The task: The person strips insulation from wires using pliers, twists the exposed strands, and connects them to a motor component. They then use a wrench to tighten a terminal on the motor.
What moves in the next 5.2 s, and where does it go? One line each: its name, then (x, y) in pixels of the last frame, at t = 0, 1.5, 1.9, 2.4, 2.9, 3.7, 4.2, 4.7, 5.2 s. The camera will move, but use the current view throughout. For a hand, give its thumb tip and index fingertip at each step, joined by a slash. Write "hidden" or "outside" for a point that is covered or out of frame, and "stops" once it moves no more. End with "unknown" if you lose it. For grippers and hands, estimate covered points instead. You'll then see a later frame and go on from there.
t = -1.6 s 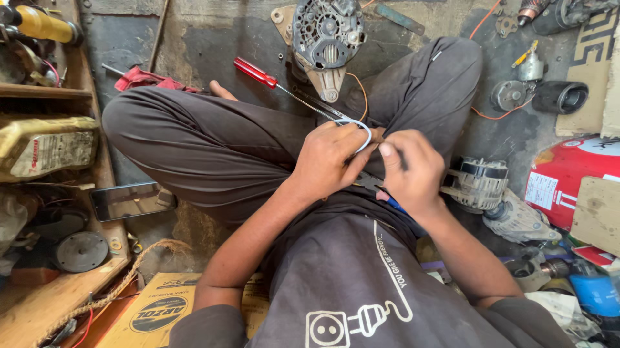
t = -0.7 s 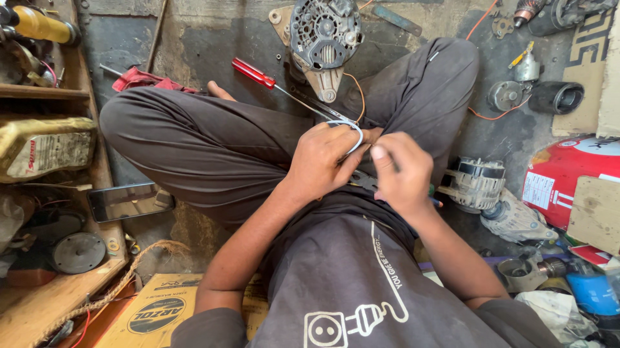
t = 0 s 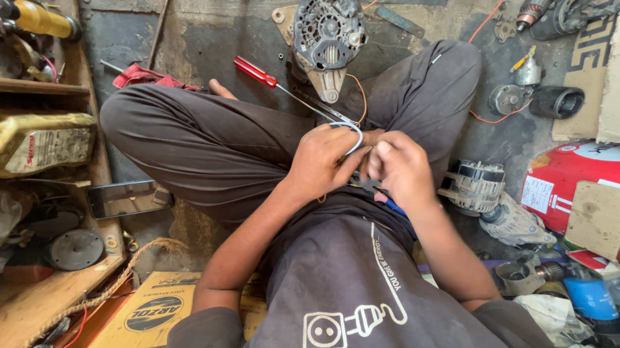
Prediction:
grey and orange wire: (356, 129) (351, 129) (347, 128) (346, 128) (343, 126) (339, 131) (336, 130) (325, 125) (323, 128)
left hand: (367, 150)/(366, 141) (363, 149)/(362, 142) (359, 149)/(361, 142) (358, 149)/(358, 142) (357, 149)/(360, 141) (351, 150)/(354, 143) (349, 151)/(351, 140) (337, 144)/(341, 133) (336, 138)/(338, 128)
right hand: (379, 140)/(373, 144) (372, 149)/(376, 144) (366, 157)/(378, 142) (368, 157)/(383, 142) (368, 155)/(377, 137) (372, 153)/(361, 153) (354, 148)/(361, 143) (363, 153)/(374, 134) (379, 153)/(383, 168)

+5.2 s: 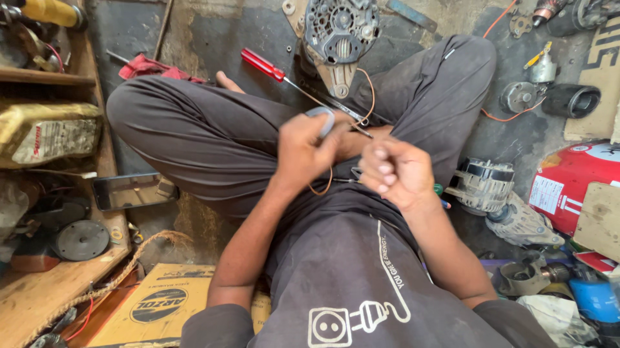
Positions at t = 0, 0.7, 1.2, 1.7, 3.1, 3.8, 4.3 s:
grey and orange wire: (329, 115) (320, 96) (332, 92) (317, 77) (326, 96) (313, 114) (333, 118)
blue-handled pliers: (360, 175) (360, 175) (360, 175) (360, 175) (360, 175) (397, 189) (409, 166)
left hand: (342, 126)/(345, 115) (336, 106)/(333, 96) (342, 105)/(334, 104) (329, 101)/(327, 78) (336, 104)/(335, 95) (330, 129)/(313, 134) (350, 134)/(331, 138)
right hand: (387, 143)/(390, 158) (359, 141)/(363, 142) (351, 139)/(357, 141) (340, 107)/(341, 84) (344, 105)/(343, 108) (409, 207)/(406, 189) (409, 207)/(402, 188)

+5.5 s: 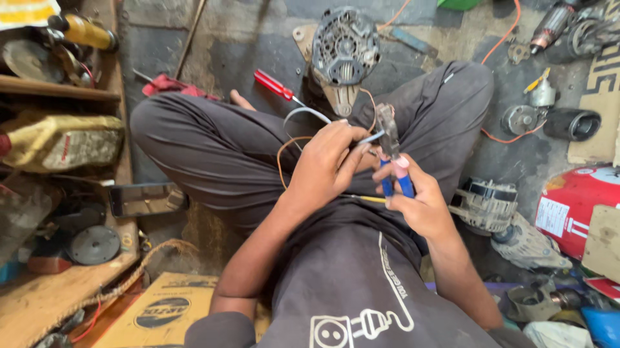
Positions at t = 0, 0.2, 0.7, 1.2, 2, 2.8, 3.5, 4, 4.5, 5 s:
grey and orange wire: (316, 114) (315, 111) (309, 115) (320, 116) (343, 150) (338, 124) (346, 136) stops
blue-handled pliers: (393, 160) (395, 156) (389, 163) (389, 162) (395, 149) (380, 163) (384, 168) (388, 160) stops
left hand: (365, 147)/(364, 131) (363, 146)/(364, 132) (370, 144)/(365, 133) (370, 145)/(365, 137) (334, 157)/(343, 186) (355, 150)/(357, 132) (367, 163)/(342, 158) (374, 150)/(339, 153) (371, 148)/(335, 155) (374, 146)/(345, 150)
right hand: (389, 199)/(383, 162) (391, 202)/(380, 166) (380, 199)/(379, 185) (378, 185)/(368, 158) (384, 196)/(383, 176) (384, 183)/(377, 163) (398, 214)/(375, 175) (399, 211)/(379, 167) (398, 212)/(383, 163) (395, 212)/(386, 158)

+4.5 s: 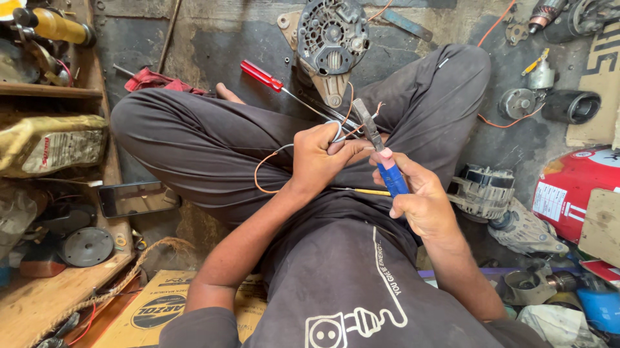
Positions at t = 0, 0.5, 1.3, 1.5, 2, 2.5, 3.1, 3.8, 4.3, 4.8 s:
grey and orange wire: (337, 127) (340, 128) (335, 102) (331, 100) (340, 113) (345, 112) (319, 85) (346, 99) (333, 100) (339, 96)
blue-handled pliers: (384, 154) (386, 153) (369, 154) (366, 151) (391, 147) (392, 152) (430, 134) (403, 141) (386, 130) (389, 130)
left hand: (366, 142)/(330, 151) (369, 140)/(340, 146) (351, 98)/(344, 130) (351, 97)/(344, 128) (369, 130)/(371, 119) (376, 134)/(374, 121) (265, 95)/(253, 62) (380, 116)/(400, 79) (356, 112)/(360, 108) (371, 131)/(351, 119)
right hand: (395, 207)/(379, 157) (391, 207)/(381, 153) (362, 178)/(360, 148) (354, 175)/(355, 147) (380, 163)/(372, 124) (383, 170)/(374, 140) (415, 161)/(413, 135) (393, 161)/(389, 132) (376, 146)/(363, 117) (384, 147)/(370, 126)

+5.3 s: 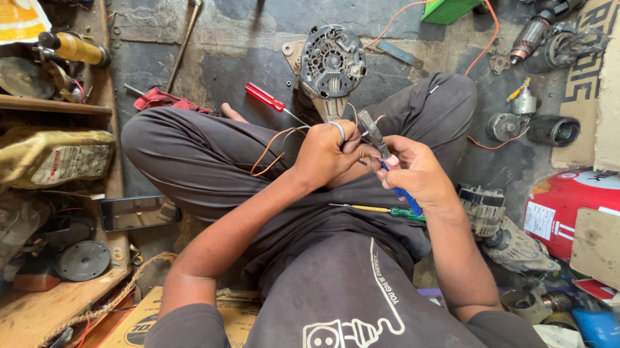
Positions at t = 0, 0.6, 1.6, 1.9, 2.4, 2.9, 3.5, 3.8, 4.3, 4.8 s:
grey and orange wire: (338, 127) (350, 132) (348, 136) (348, 129) (354, 127) (364, 132) (317, 131) (323, 118) (328, 117) (318, 119)
blue-handled pliers: (389, 160) (389, 157) (391, 169) (403, 160) (402, 209) (396, 208) stops
left hand: (372, 148)/(341, 147) (382, 159)/(348, 156) (381, 167)/(346, 158) (380, 142)/(348, 154) (382, 151)/(375, 141) (382, 165)/(390, 106) (388, 180)/(390, 134) (397, 160)/(401, 148) (395, 157)/(402, 149) (392, 154)/(397, 144)
right hand: (384, 179)/(371, 151) (382, 172)/(373, 146) (387, 190)/(378, 160) (396, 167)/(400, 145) (396, 220)/(398, 194) (387, 171)/(382, 155) (404, 161)/(406, 148) (416, 154)/(421, 146) (405, 157)/(416, 142) (402, 162)/(416, 140)

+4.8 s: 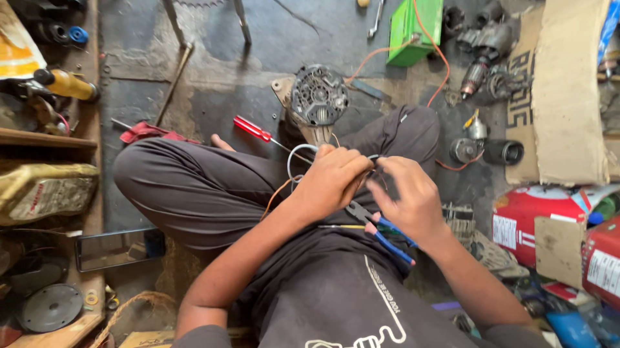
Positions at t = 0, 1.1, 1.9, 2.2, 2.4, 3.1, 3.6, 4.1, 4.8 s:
grey and orange wire: (298, 149) (299, 157) (297, 167) (283, 168) (279, 168) (263, 183) (267, 175) (260, 177) (261, 175)
left hand: (366, 177)/(369, 168) (363, 184)/(368, 175) (361, 190)/(366, 182) (351, 184)/(353, 176) (345, 179)/(348, 170) (331, 175)/(326, 165) (328, 172)/(324, 144) (312, 169)/(314, 143) (312, 166)/(316, 140)
right hand: (375, 184)/(385, 164) (368, 187)/(379, 172) (376, 186)/(367, 194) (368, 190)/(368, 192) (389, 187)/(386, 204) (342, 163)/(345, 158) (342, 155)/(339, 147) (331, 155)/(333, 148) (327, 167)/(327, 153)

